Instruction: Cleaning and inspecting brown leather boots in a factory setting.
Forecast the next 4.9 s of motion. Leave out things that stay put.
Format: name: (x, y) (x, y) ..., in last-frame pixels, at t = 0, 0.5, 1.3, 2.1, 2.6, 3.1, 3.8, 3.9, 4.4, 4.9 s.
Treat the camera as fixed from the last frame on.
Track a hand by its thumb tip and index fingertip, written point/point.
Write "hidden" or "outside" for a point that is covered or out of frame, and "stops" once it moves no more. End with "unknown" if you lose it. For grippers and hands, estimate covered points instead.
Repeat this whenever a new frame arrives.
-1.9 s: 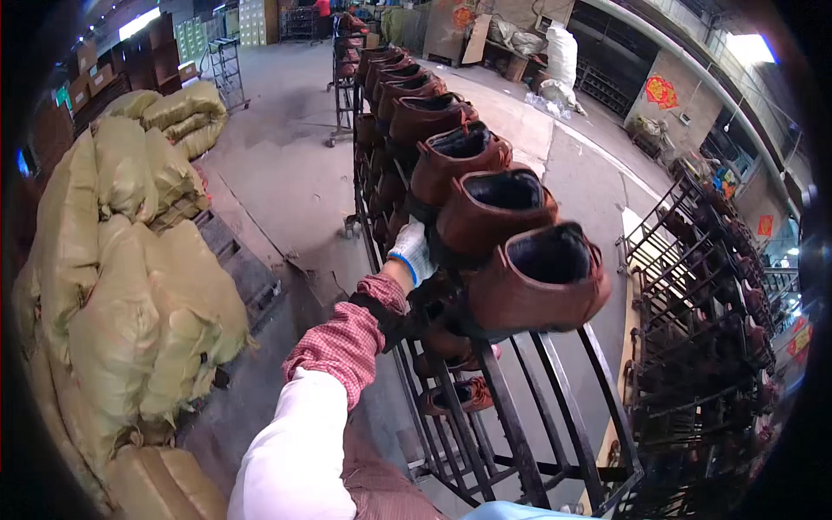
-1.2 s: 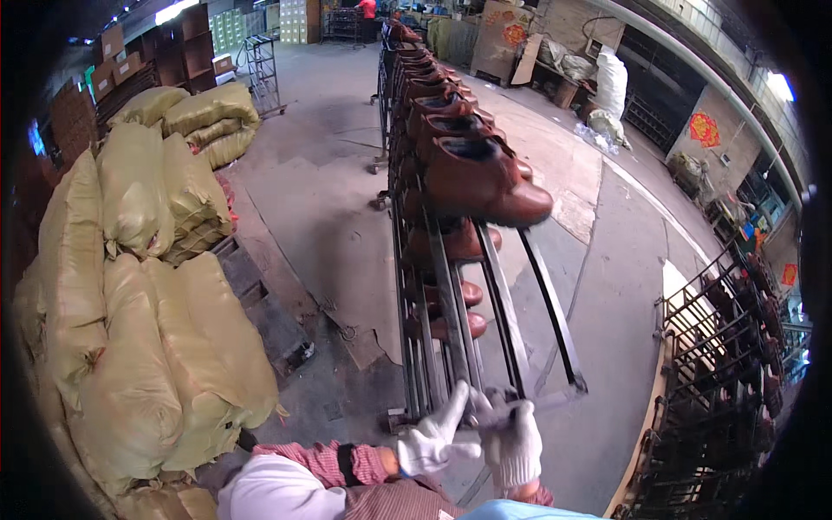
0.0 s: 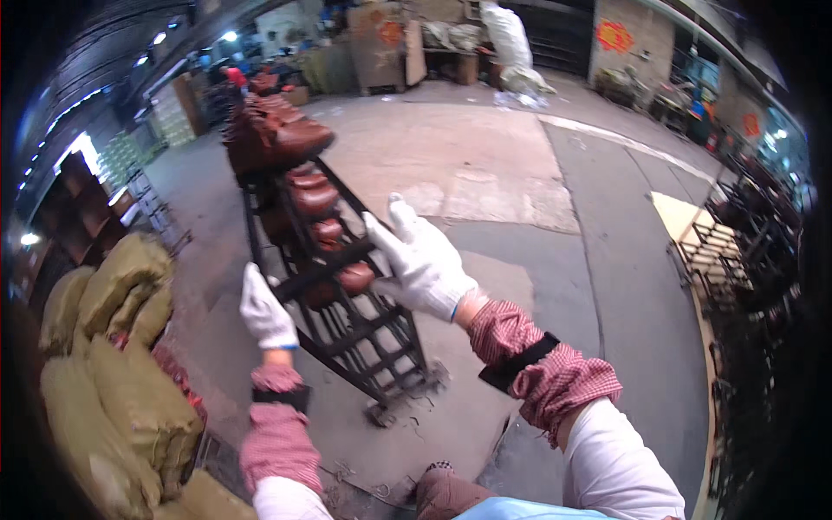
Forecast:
black wheeled shoe rack: (322, 266) (291, 215) hidden hidden hidden hidden hidden hidden hidden hidden
left hand: (251, 273)/(256, 266) (428, 397)/(424, 390) unknown
right hand: (382, 277)/(374, 214) outside unknown

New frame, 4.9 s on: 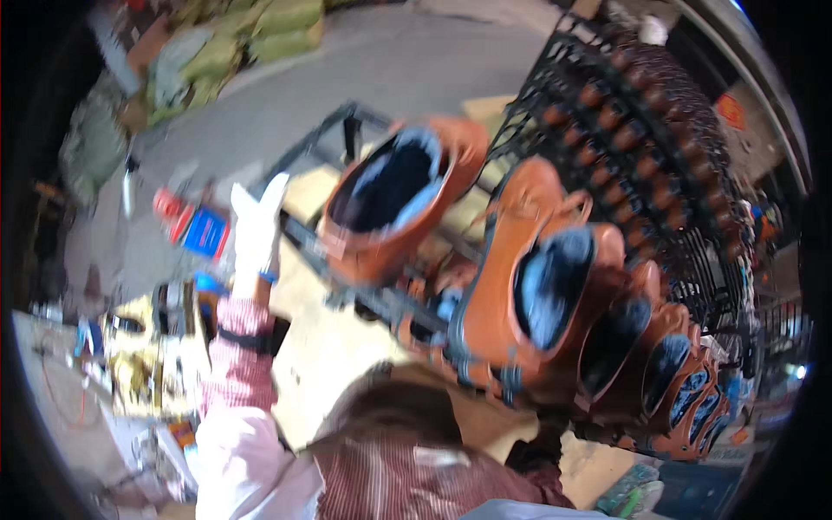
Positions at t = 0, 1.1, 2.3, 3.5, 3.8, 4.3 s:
black wheeled shoe rack: (520, 325) (482, 374) (416, 414) (230, 416) stops
brown leather boot: hidden hidden outside (164, 447) (150, 431) (148, 429)
left hand: (282, 195)/(255, 180) (245, 160)/(229, 147) (252, 393)/(265, 351) (165, 448)/(178, 432) (158, 425)/(161, 411) (138, 434)/(148, 412)
right hand: (588, 363)/(583, 351) (538, 407)/(541, 404) (442, 501)/(456, 493) (213, 509)/(199, 499) (201, 485)/(192, 467) (224, 464)/(221, 454)

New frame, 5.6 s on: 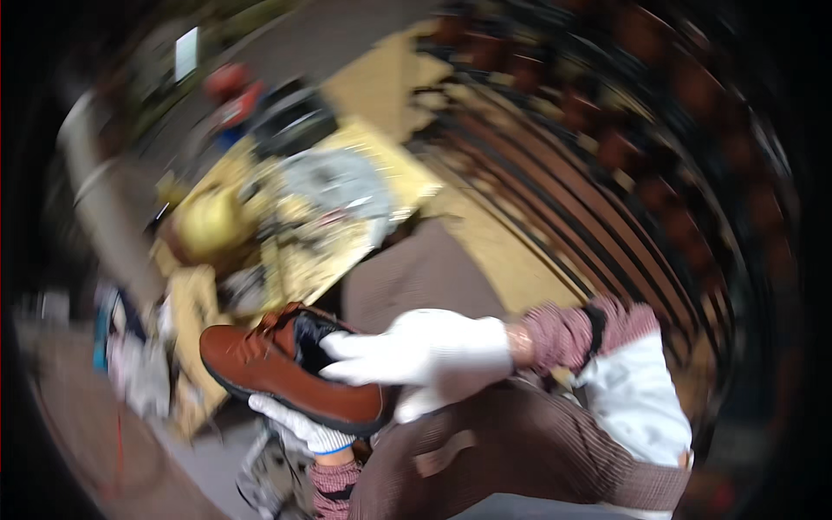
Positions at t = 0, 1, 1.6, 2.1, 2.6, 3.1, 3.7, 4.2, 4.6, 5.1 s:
brown leather boot: (296, 368) (730, 326) hidden hidden hidden hidden hidden hidden hidden hidden
brown leather boot: hidden (712, 287) (306, 338) (232, 332) (230, 358) (174, 343) (162, 363) (244, 388) (254, 375) (347, 362)
small shoe brush: (335, 193) (335, 193) (335, 193) (335, 193) (335, 193) (335, 193) (335, 193) (335, 193) (338, 193) (356, 292)
left hand: (246, 393)/(266, 348) (366, 306)/(376, 277) (286, 357)/(312, 314) (231, 351)/(235, 323) (210, 390)/(228, 343) (165, 366)/(165, 353) (159, 363)/(163, 368) (220, 427)/(237, 379) (243, 396)/(260, 348) (317, 356)/(347, 339)
right hand: (408, 408)/(347, 362) (708, 284)/(713, 288) (449, 415)/(420, 389) (420, 360)/(411, 321) (414, 336)/(394, 312) (438, 308)/(425, 287) (253, 360)/(210, 352) (352, 253)/(344, 227) (352, 202)/(339, 166) (378, 294)/(376, 290)

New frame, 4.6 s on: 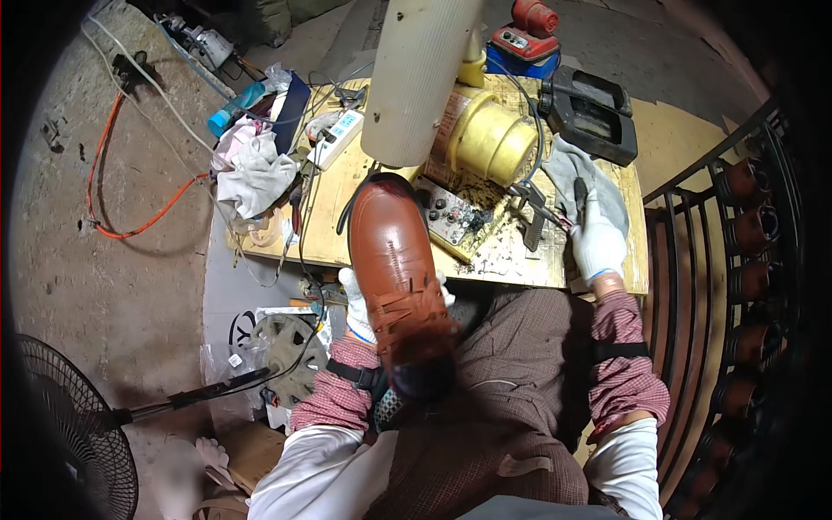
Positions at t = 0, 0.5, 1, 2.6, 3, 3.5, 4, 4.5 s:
brown leather boot: (400, 286) (457, 337) (436, 349) (435, 345) (431, 344) (438, 345) (439, 341) (486, 292)
small shoe brush: (580, 204) (535, 297) (523, 272) (531, 282) (534, 268) (526, 275) (534, 258) (618, 244)
left hand: (352, 277)/(414, 259) (436, 300)/(470, 310) (436, 348)/(445, 330) (460, 350)/(447, 324) (449, 363)/(445, 335) (452, 340)/(446, 314) (461, 354)/(461, 320) (411, 252)/(429, 253)
right hand: (583, 223)/(600, 187) (550, 319)/(546, 311) (540, 301)/(529, 303) (547, 291)/(536, 307) (548, 292)/(538, 307) (541, 290)/(529, 303) (548, 287)/(535, 303) (605, 280)/(611, 256)

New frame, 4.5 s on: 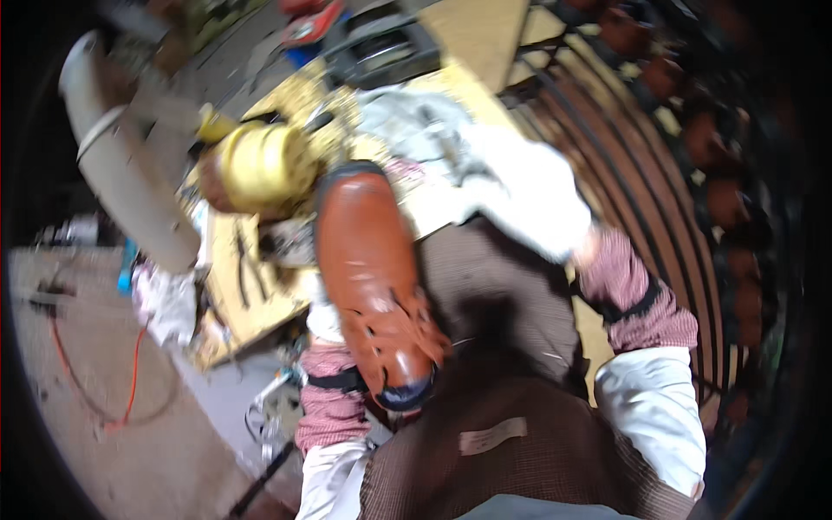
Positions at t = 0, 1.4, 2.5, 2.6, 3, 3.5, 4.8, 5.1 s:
brown leather boot: (374, 283) (759, 368) stops
brown leather boot: hidden (687, 349) (276, 306) (278, 309) (300, 316) (245, 280) (319, 301) (352, 310)
small shoe brush: (462, 153) hidden (415, 142) stops
left hand: (313, 283)/(334, 270) (439, 332)/(440, 274) (258, 293)/(277, 260) (261, 296)/(286, 264) (247, 331)/(274, 284) (205, 298)/(211, 280) (270, 347)/(313, 285) (311, 343)/(358, 279)
right hand: (470, 198)/(464, 169) (703, 317)/(706, 328) (483, 326)/(470, 294) (478, 325)/(464, 294) (484, 327)/(470, 299) (499, 301)/(490, 275) (478, 338)/(470, 294) (475, 384)/(445, 364)

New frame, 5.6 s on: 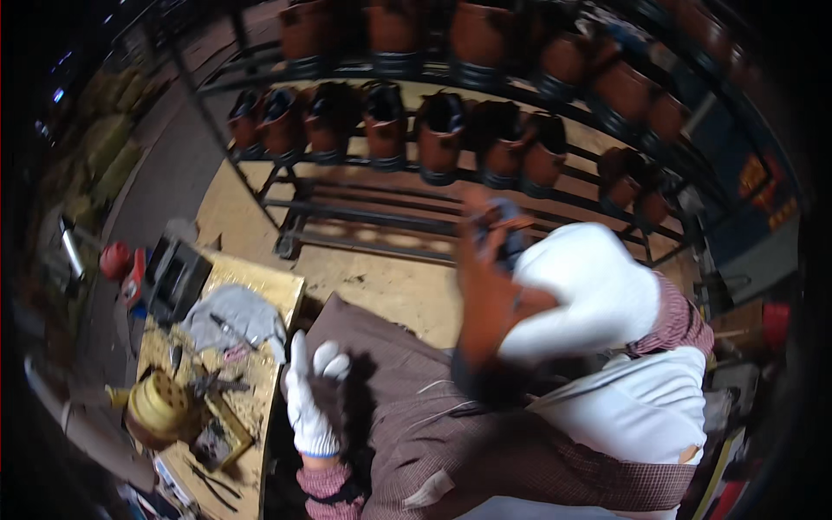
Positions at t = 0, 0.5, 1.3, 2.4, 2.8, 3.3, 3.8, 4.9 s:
brown leather boot: (494, 296) (578, 177) hidden hidden hidden hidden (566, 165) hidden
brown leather boot: (543, 153) (543, 153) (269, 463) (200, 491) (162, 506) (177, 517) (428, 326) hidden
brown leather boot: (499, 143) (499, 143) (499, 143) (499, 143) (499, 143) (499, 143) (499, 143) (330, 388)
left hand: (289, 367)/(298, 336) (267, 424)/(270, 397) (269, 490)/(257, 457) (207, 511)/(203, 478) (180, 509)/outside outside/(190, 519) (254, 420)/(266, 386) (303, 446)/(303, 411)
right hand: (509, 350)/(533, 315) (567, 159)/(580, 146) (380, 485)/(332, 490) (347, 418)/(318, 403) (350, 381)/(325, 368) (307, 434)/(258, 416) (461, 382)/(469, 342) (382, 423)/(364, 399)

